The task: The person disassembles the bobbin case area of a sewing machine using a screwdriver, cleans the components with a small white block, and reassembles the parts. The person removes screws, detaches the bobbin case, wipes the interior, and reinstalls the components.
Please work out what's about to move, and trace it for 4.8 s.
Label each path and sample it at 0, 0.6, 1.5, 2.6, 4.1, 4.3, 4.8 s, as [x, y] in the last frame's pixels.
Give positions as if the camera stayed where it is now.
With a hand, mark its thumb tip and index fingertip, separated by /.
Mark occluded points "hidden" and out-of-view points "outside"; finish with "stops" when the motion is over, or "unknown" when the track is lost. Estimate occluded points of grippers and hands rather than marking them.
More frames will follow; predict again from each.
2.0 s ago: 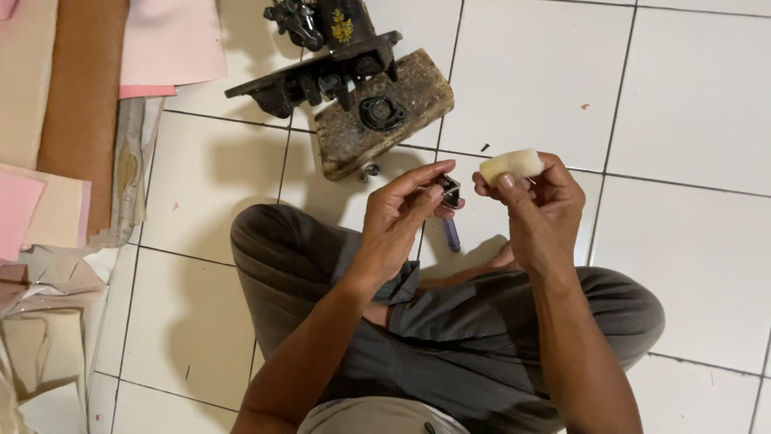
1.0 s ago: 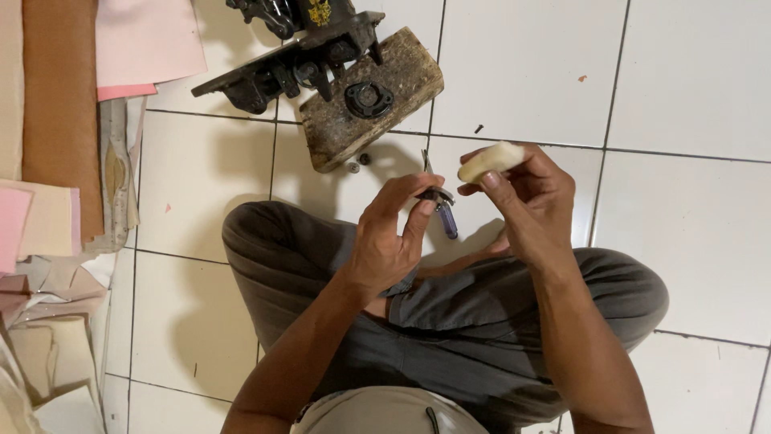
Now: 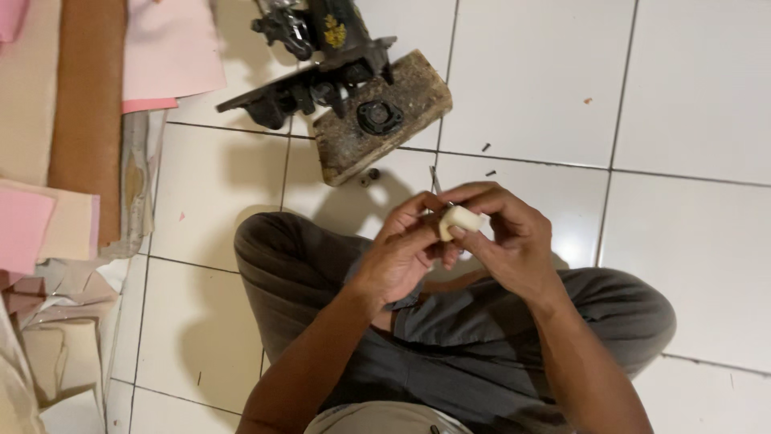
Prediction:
small off-white sponge block: [463, 222] [476, 174] [476, 167] stops
small curved metal shuttle hook: [443, 210] [414, 214] [420, 218] [438, 205] hidden hidden hidden
dark metal shuttle race ring: [379, 117] [379, 117] [379, 117] [379, 117] [390, 171] [389, 179] [384, 187]
left hand: [440, 220]/[450, 211] [413, 216]/[427, 195] [406, 212]/[419, 218] [362, 188]/[365, 176] [359, 187]/[378, 158] [359, 200]/[372, 167] [356, 206]/[364, 173]
right hand: [455, 229]/[457, 214] [483, 171]/[482, 154] [405, 228]/[409, 197] [428, 208]/[436, 198] [417, 203]/[416, 186] [424, 191]/[415, 187] [436, 209]/[432, 200]

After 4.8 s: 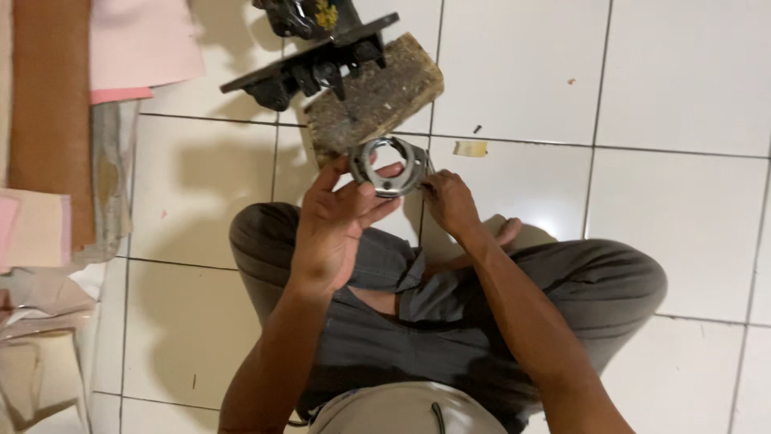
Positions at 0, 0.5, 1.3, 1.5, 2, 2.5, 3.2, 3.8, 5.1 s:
small off-white sponge block: [470, 148] [469, 148] [473, 189] [479, 175] [510, 136] [448, 182] [457, 180] [440, 181] [358, 229]
dark metal shuttle race ring: [389, 166] [391, 178] [424, 170] [427, 187] [417, 178] [425, 189] [429, 186] [426, 164] [397, 236]
left hand: [365, 185]/[367, 154] [369, 190]/[366, 145] [413, 196]/[402, 130] [413, 214]/[409, 151] [412, 193]/[398, 134] [431, 217]/[419, 157] [418, 186]/[420, 159] [420, 183]/[419, 157] [373, 194]/[399, 202]
right hand: [427, 193]/[422, 183] [468, 156]/[470, 141] [444, 194]/[457, 178] [454, 178]/[465, 170] [507, 140]/[506, 134] [438, 184]/[447, 170] [439, 180]/[452, 169] [433, 176]/[445, 164] [414, 217]/[393, 207]

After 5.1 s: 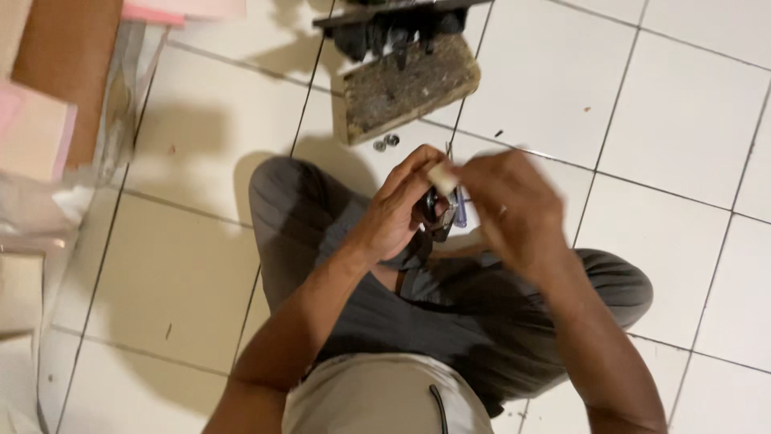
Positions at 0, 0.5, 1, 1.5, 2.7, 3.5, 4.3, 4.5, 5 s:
small off-white sponge block: [441, 178] [416, 252] [408, 176] hidden [464, 179] [507, 214] [474, 208] [464, 203] [418, 189]
small curved metal shuttle hook: hidden hidden hidden [418, 182] [424, 172] [491, 165] [468, 193] [453, 197] [398, 176]
dark metal shuttle race ring: [435, 209] [404, 174] [401, 198] [349, 172] [394, 99] stops
left hand: [424, 163]/[445, 177] [392, 133]/[425, 159] [395, 151]/[453, 140] [333, 144]/[355, 155] [425, 184]/[416, 171] [463, 193]/[462, 161] [451, 215]/[454, 183] [447, 213]/[451, 193] [411, 187]/[412, 177]
right hand: [461, 191]/[448, 176] [445, 244]/[431, 244] [431, 200]/[421, 174] [461, 208]/[466, 193] [467, 181]/[472, 173] [512, 213]/[519, 198] [477, 212]/[484, 195] [462, 211]/[478, 197] [447, 192]/[464, 186]

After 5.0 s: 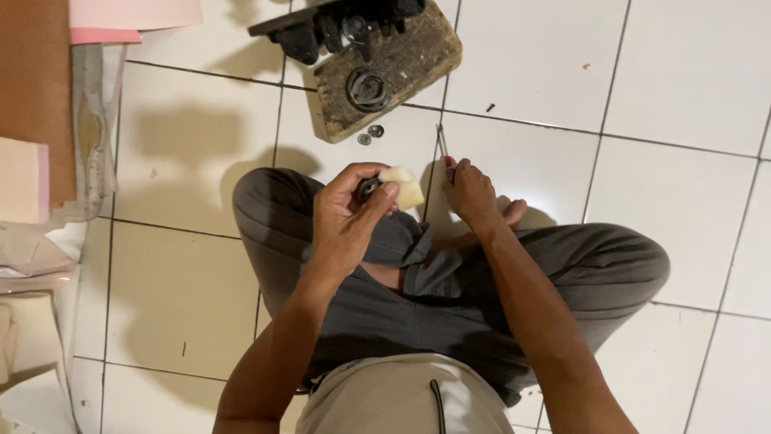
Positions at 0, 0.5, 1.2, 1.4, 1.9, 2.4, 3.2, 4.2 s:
small off-white sponge block: [402, 187] [421, 173] [433, 189] [441, 189] [449, 198] [480, 208] [422, 176] [418, 193]
small curved metal shuttle hook: [367, 188] [381, 174] [396, 186] [400, 189] [410, 197] [440, 199] [399, 176] hidden
screwdriver with purple handle and red collar: [448, 163] [477, 212] [487, 217] [488, 220] [502, 226] [522, 181] [481, 231] [475, 215]
left hand: [394, 186]/[395, 174] [411, 176]/[413, 158] [405, 180]/[424, 161] [413, 178]/[436, 160] [434, 197]/[434, 179] [434, 195]/[449, 175] [422, 182]/[420, 159] [412, 167]/[416, 177]
right hand: [443, 175]/[459, 165] [484, 233]/[490, 197] [497, 236]/[496, 210] [498, 242]/[499, 214] [496, 242]/[512, 202] [487, 214]/[489, 197] [485, 250]/[491, 218] [497, 250]/[477, 211]

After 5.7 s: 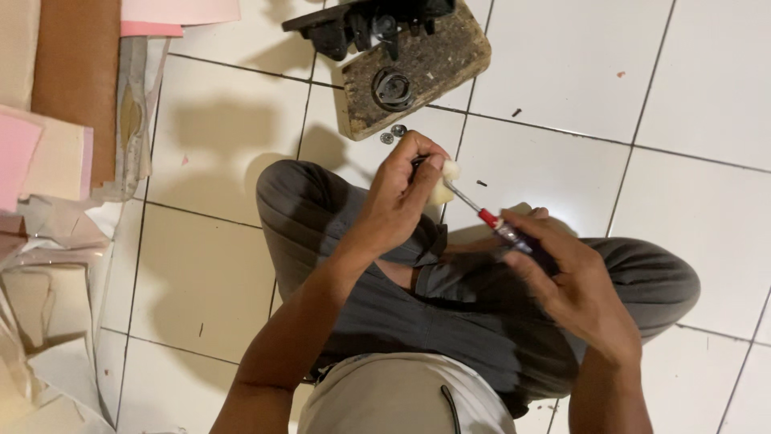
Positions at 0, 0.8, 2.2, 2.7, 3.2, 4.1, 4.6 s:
small off-white sponge block: [445, 181] [462, 195] stops
small curved metal shuttle hook: [420, 162] [452, 187] [428, 184] [412, 178] [455, 164] [481, 150] [453, 183]
dark metal shuttle race ring: [392, 89] [392, 89] [392, 89] [392, 89] [392, 89] [415, 133] [427, 171]
screwdriver with purple handle and red collar: [489, 218] [535, 186] [506, 221] [517, 155] [505, 147] stops
left hand: [442, 158]/[444, 167] [448, 191]/[463, 173] [437, 195]/[432, 156] [399, 172]/[406, 172] [432, 160]/[437, 163] [394, 149]/[411, 137] [415, 174]/[415, 140]
right hand: [502, 258]/[507, 216] [516, 206]/[507, 188] [519, 230]/[516, 210] [517, 159]/[529, 153] [448, 169]/[453, 145] [490, 155]/[491, 153] [468, 189]/[466, 186]

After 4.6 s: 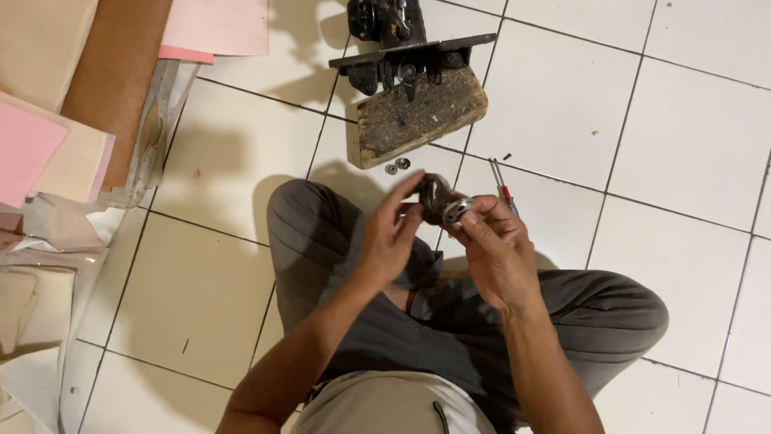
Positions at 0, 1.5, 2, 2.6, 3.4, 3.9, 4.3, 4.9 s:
small curved metal shuttle hook: [457, 211] [465, 228] [457, 220] [453, 159] [420, 84] [416, 87] stops
dark metal shuttle race ring: [435, 199] [469, 223] [456, 212] [452, 161] [415, 86] stops
left hand: [423, 201]/[424, 173] [440, 234]/[462, 217] [439, 222]/[447, 216] [428, 186]/[436, 177] [406, 120]/[415, 108] [406, 104]/[414, 108] [403, 103]/[412, 112] [399, 100]/[411, 118]
right hand: [470, 217]/[468, 214] [469, 233]/[476, 222] [450, 239]/[462, 209] [473, 169]/[461, 161] [417, 107]/[408, 78] [438, 94]/[435, 113] stops

